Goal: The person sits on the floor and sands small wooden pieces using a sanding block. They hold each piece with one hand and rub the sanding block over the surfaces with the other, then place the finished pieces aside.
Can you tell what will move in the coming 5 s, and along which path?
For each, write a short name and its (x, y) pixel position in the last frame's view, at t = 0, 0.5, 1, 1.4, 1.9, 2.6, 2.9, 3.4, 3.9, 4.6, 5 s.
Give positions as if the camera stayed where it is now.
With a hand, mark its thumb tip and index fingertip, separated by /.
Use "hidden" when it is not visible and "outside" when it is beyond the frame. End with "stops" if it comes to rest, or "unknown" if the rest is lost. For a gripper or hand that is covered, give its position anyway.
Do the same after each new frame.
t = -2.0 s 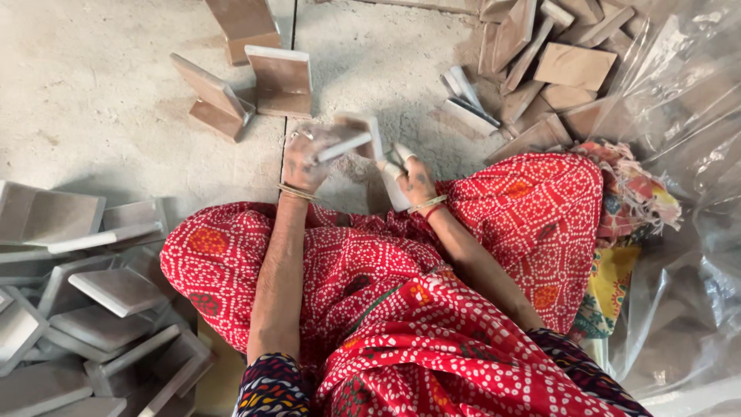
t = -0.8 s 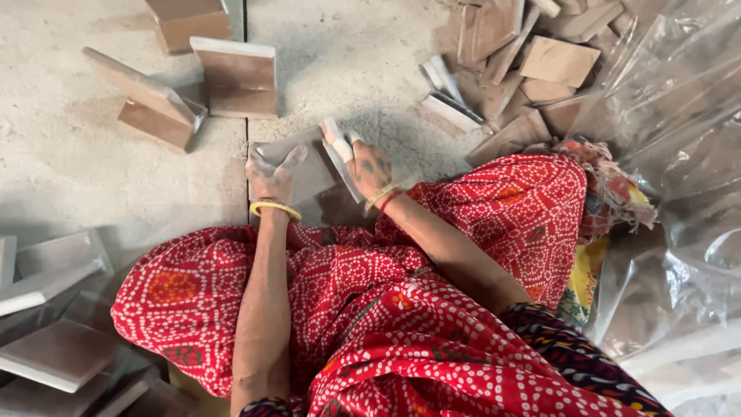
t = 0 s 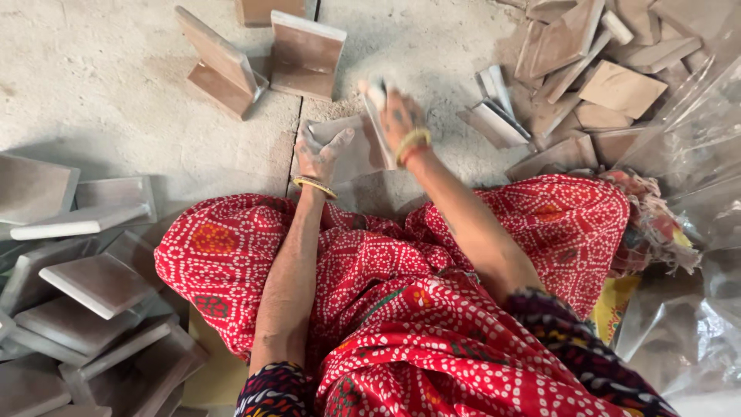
brown T-shaped wooden piece: (351, 145) (355, 142) (351, 136) (354, 142) (360, 131) (389, 132) (382, 132) (384, 132) (388, 132) (365, 136) (366, 135)
flat grey sanding block: (377, 122) (379, 114) (406, 173) (380, 117) (389, 114) (420, 135) (401, 118) (398, 114) (428, 156) (377, 100) (383, 118)
left hand: (350, 131)/(327, 125) (354, 124)/(325, 115) (350, 118)/(322, 111) (354, 127)/(309, 116) (361, 119)/(331, 105) (396, 112)/(382, 102) (385, 108)/(377, 100) (388, 113)/(376, 104) (388, 110)/(377, 102) (369, 113)/(358, 102) (369, 114)/(355, 101)
right hand: (378, 102)/(382, 88) (376, 83)/(383, 64) (406, 146)/(406, 132) (387, 102)/(394, 78) (393, 95)/(398, 82) (406, 134)/(409, 110) (397, 107)/(396, 96) (392, 103)/(407, 105) (417, 141)/(427, 125) (383, 112)/(390, 104) (384, 124)/(385, 116)

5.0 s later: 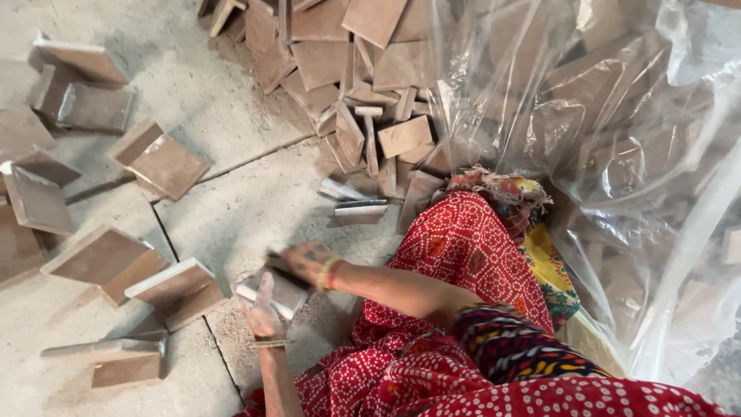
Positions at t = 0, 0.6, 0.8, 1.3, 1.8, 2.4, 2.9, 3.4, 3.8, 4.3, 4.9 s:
flat grey sanding block: (284, 265) (311, 273) (297, 267) (312, 265) (317, 264) (291, 258) (293, 261) (329, 291) (337, 286) (307, 275) (314, 280)
left hand: (267, 276)/(251, 274) (242, 283)/(233, 282) (254, 280)/(241, 277) (285, 272)/(265, 270) (271, 276)/(266, 273) (266, 282)/(253, 278) (266, 284)/(252, 277) (243, 286)/(231, 281) (296, 296)/(273, 281) (292, 296)/(279, 298) (287, 299)/(276, 301)
right hand: (287, 270)/(285, 262) (315, 277)/(304, 261) (301, 275)/(301, 263) (301, 271)/(296, 256) (311, 273)/(303, 258) (283, 247)/(282, 243) (295, 256)/(291, 247) (326, 291)/(323, 274) (334, 279)/(338, 274) (310, 266)/(300, 247) (312, 263)/(305, 251)

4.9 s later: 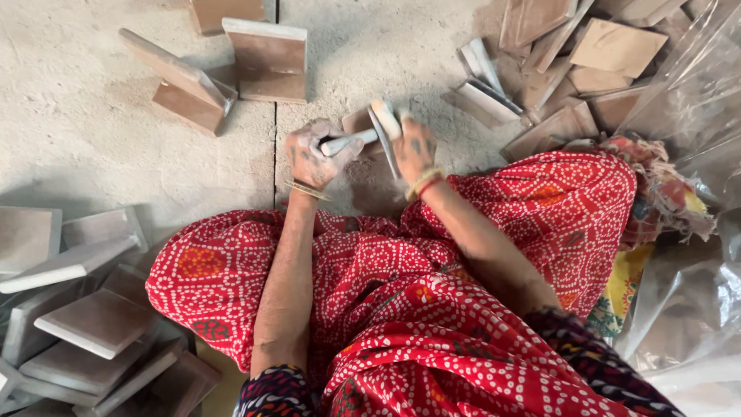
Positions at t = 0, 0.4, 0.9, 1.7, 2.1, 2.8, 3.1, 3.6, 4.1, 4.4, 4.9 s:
brown T-shaped wooden piece: (354, 136) (351, 135) (357, 133) (357, 136) (362, 129) (368, 131) (369, 133) (368, 130) (365, 133) (360, 136) (360, 138)
flat grey sanding block: (384, 141) (386, 151) (382, 109) (373, 102) (401, 155) (400, 107) (389, 93) (416, 155) (392, 113) (387, 121) (377, 112)
left hand: (360, 143)/(347, 137) (348, 140)/(336, 136) (354, 139)/(338, 138) (354, 143)/(335, 143) (364, 140)/(344, 139) (382, 139)/(358, 127) (379, 143)/(357, 136) (371, 141)/(349, 138) (371, 143)/(350, 143) (365, 141)/(345, 145) (360, 145)/(339, 148)
right hand: (394, 124)/(394, 107) (390, 130)/(395, 112) (381, 95)/(390, 82) (383, 93)/(385, 75) (405, 137)/(405, 115) (402, 113)/(383, 96) (394, 107)/(397, 92) (410, 139)/(411, 130) (394, 94)/(395, 72) (387, 99)/(385, 83) (384, 99)/(380, 81)

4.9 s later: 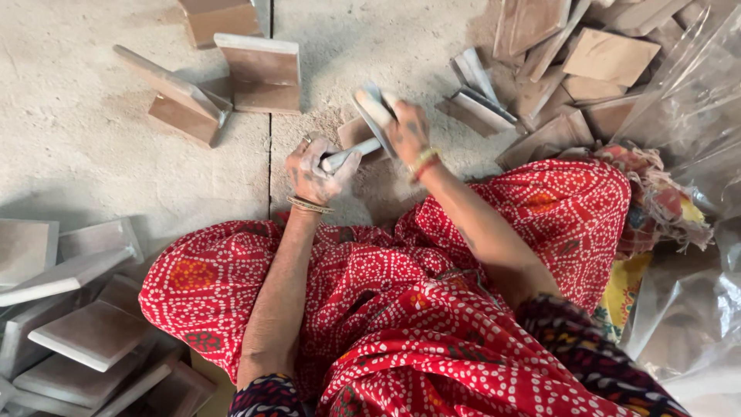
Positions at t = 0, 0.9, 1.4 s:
brown T-shaped wooden piece: (357, 146) (352, 140) (364, 133)
flat grey sanding block: (374, 119) (376, 123) (397, 106)
left hand: (357, 153)/(336, 156) (352, 151)/(332, 151) (375, 146)/(348, 141)
right hand: (381, 106)/(377, 89) (381, 112)/(385, 99) (394, 112)/(402, 106)

